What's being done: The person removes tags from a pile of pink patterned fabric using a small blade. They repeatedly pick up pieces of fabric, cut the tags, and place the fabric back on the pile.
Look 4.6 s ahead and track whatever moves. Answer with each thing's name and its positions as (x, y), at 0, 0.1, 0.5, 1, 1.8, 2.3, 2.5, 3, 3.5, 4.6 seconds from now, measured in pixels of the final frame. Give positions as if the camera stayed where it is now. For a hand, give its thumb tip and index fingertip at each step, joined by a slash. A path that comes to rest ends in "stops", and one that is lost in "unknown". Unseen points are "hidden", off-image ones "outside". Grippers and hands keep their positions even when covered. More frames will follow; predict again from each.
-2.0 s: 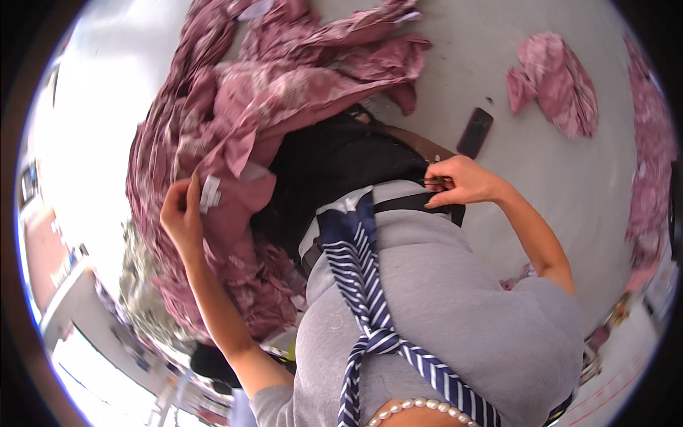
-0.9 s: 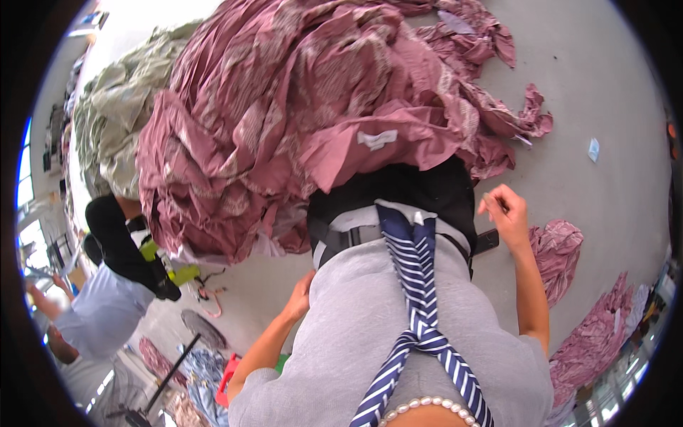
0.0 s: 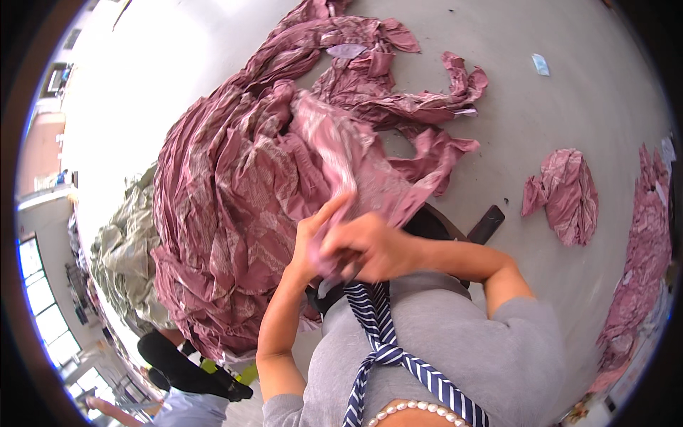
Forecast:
small black thread snips: (348, 267) (336, 276) (374, 235) (406, 196) (360, 218) (356, 173) (358, 170) (364, 184) (393, 157) (388, 162)
pink patterned garment: (336, 176) (332, 178) (260, 236) (255, 232) (249, 240) stops
left hand: (342, 233)/(329, 192) (291, 235)/(296, 215) (172, 285)/(160, 280) (333, 164)/(331, 155) (338, 186)/(343, 185) (333, 191)/(342, 190) (333, 192)/(343, 191) (329, 184)/(336, 183) (316, 184)/(326, 180) (329, 195)/(338, 186)
right hand: (346, 262)/(333, 252) (333, 278)/(317, 263) (350, 232)/(347, 227) (390, 197)/(393, 191) (356, 205)/(356, 196) (353, 178)/(359, 168) (354, 177)/(362, 167) (351, 190)/(357, 181) (367, 163)/(369, 166) (372, 165)/(381, 153)

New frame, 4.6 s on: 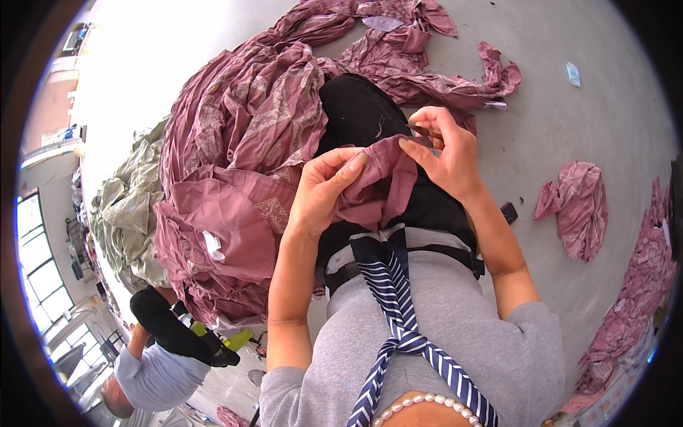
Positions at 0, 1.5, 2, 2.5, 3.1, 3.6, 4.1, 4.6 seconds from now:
small black thread snips: (423, 136) (399, 153) (389, 155) (408, 142) (402, 212) (431, 107) (451, 86) (547, 38)
pink patterned garment: (256, 201) (255, 200) (255, 201) (255, 200) (258, 201) (269, 165) (208, 177) (216, 184)
pink patterned garment: (435, 89) (435, 89) (435, 89) (435, 89) (435, 89) (435, 89) (418, 86) (442, 28)
left hand: (356, 162)/(366, 153) (351, 152)/(366, 146) (356, 153)/(369, 148) (358, 153)/(373, 152) (354, 189)/(355, 182) (265, 193)/(252, 166) (159, 279)/(150, 268) (179, 261)/(165, 228)
right hand: (405, 137)/(416, 125) (389, 164)/(405, 145) (384, 166)/(399, 146) (387, 154)/(398, 130) (409, 202)/(401, 196) (417, 104)/(422, 111) (444, 97)/(446, 81) (512, 30)/(512, 31)

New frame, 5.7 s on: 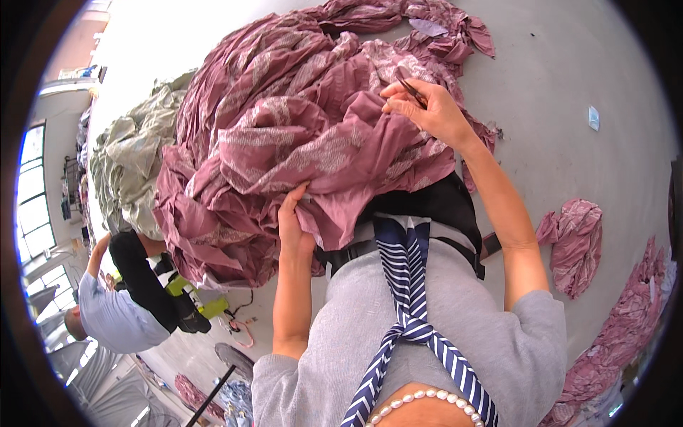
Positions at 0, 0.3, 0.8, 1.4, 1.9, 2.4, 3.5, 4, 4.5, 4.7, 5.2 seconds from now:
small black thread snips: (412, 91) (397, 172) (387, 154) (334, 196) (335, 201) (329, 201) (357, 198) (340, 205) (338, 210) (340, 210) (357, 254)
pink patterned garment: (341, 144) (340, 149) (314, 165) (298, 173) (291, 173) (295, 171) (308, 169) (308, 173) (307, 173) (307, 173) (313, 172)
left hand: (298, 190)/(305, 178) (295, 185)/(304, 171) (297, 217)/(296, 205) (300, 218)/(296, 203) (315, 222)/(308, 205) (323, 225)/(316, 205) (304, 214)/(295, 197) (304, 215)/(293, 198) (306, 215)/(296, 197) (306, 215)/(295, 198) (288, 226)/(298, 212)
right hand: (390, 103)/(386, 100) (384, 180)/(380, 161) (385, 156)/(377, 145) (326, 212)/(329, 179) (330, 211)/(336, 191) (327, 211)/(334, 191) (357, 208)/(363, 189) (346, 218)/(352, 194) (342, 221)/(349, 201) (344, 220)/(349, 200) (361, 251)/(356, 240)

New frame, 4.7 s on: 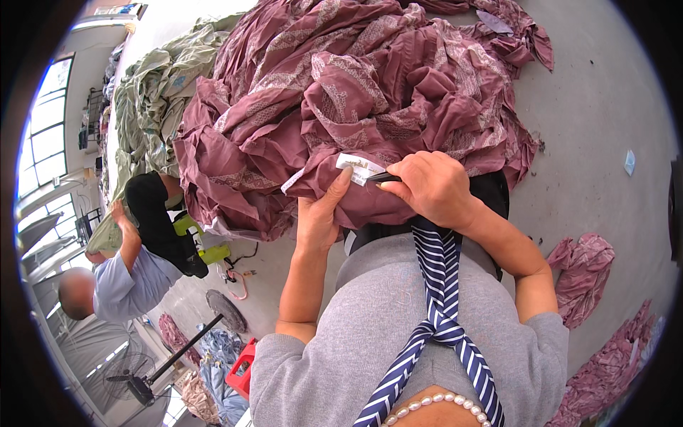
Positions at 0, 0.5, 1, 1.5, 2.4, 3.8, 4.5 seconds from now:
small black thread snips: (384, 177) (390, 228) (392, 182) (387, 183) (414, 174) (388, 10) (429, 30)
left hand: (346, 175)/(337, 154) (320, 182)/(334, 170) (314, 190)/(330, 181) (316, 189)/(334, 180) (317, 189)/(333, 184) (316, 189)/(285, 174) (301, 177)/(286, 188)
right hand: (386, 189)/(397, 169) (395, 226)/(393, 214) (391, 194)/(402, 177) (385, 194)/(398, 176) (385, 195)/(395, 159) (378, 13)/(383, 8) (416, 32)/(421, 26)

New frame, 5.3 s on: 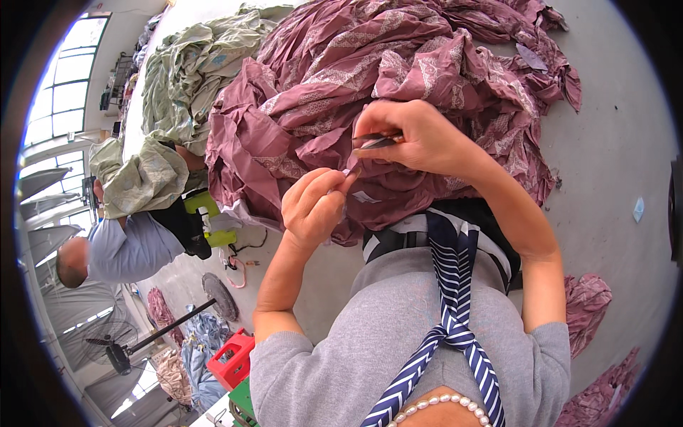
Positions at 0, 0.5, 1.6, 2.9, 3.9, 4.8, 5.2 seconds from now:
small black thread snips: (377, 141) (370, 156) (457, 174) (457, 179) (529, 131) (538, 140) (518, 148)
pink patterned garment: (427, 96) (429, 91) (428, 127) (448, 114) (449, 123) (482, 119) (471, 126)
left hand: (350, 176)/(337, 194) (354, 179)/(339, 196) (424, 207)/(422, 190) (427, 160)/(426, 165) (428, 196)/(429, 186) (445, 152)/(443, 147) (472, 228)/(472, 210)
right hand: (364, 153)/(369, 133) (375, 163)/(388, 144) (469, 177)/(464, 167) (456, 195)/(466, 172) (511, 125)/(515, 122) (532, 127)/(525, 136) (504, 145)/(494, 147)

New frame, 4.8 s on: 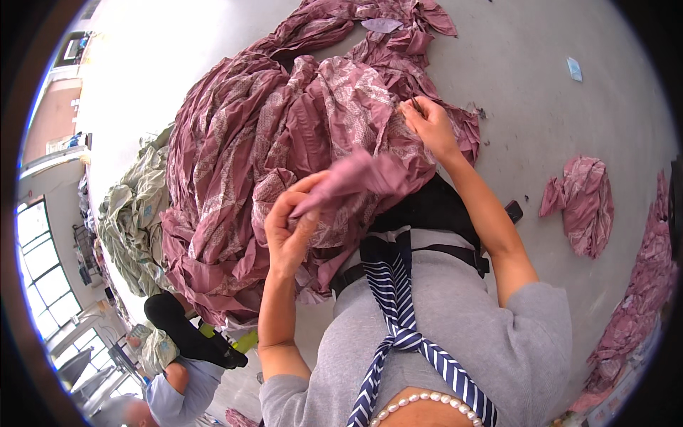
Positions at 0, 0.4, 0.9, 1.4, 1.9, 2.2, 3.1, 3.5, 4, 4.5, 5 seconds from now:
small black thread snips: (417, 108) (399, 134) (401, 173) (398, 189) (414, 156) (448, 115) (387, 154) (375, 116) (359, 152) (364, 147) (395, 129)
pink patterned garment: (341, 144) (341, 153) (342, 152) (336, 151) (342, 151) (348, 167) (326, 136) (331, 149) (327, 142) (327, 139) (334, 159)
left hand: (318, 208)/(316, 204) (401, 237)/(390, 222) (349, 180)/(350, 167) (356, 191)/(356, 162) (353, 184)/(346, 141) (315, 183)/(321, 156) (356, 195)/(364, 148) (357, 190)/(356, 167) (348, 175)/(347, 153) (356, 180)/(353, 162) (333, 190)/(328, 178)
right hand: (402, 102)/(403, 114) (381, 144)/(378, 150) (379, 183)/(383, 173) (377, 196)/(375, 191) (393, 151)/(394, 161) (420, 109)/(417, 123) (366, 174)/(363, 164) (353, 136)/(355, 131) (357, 163)/(365, 143) (353, 168)/(356, 132) (378, 145)/(380, 133)

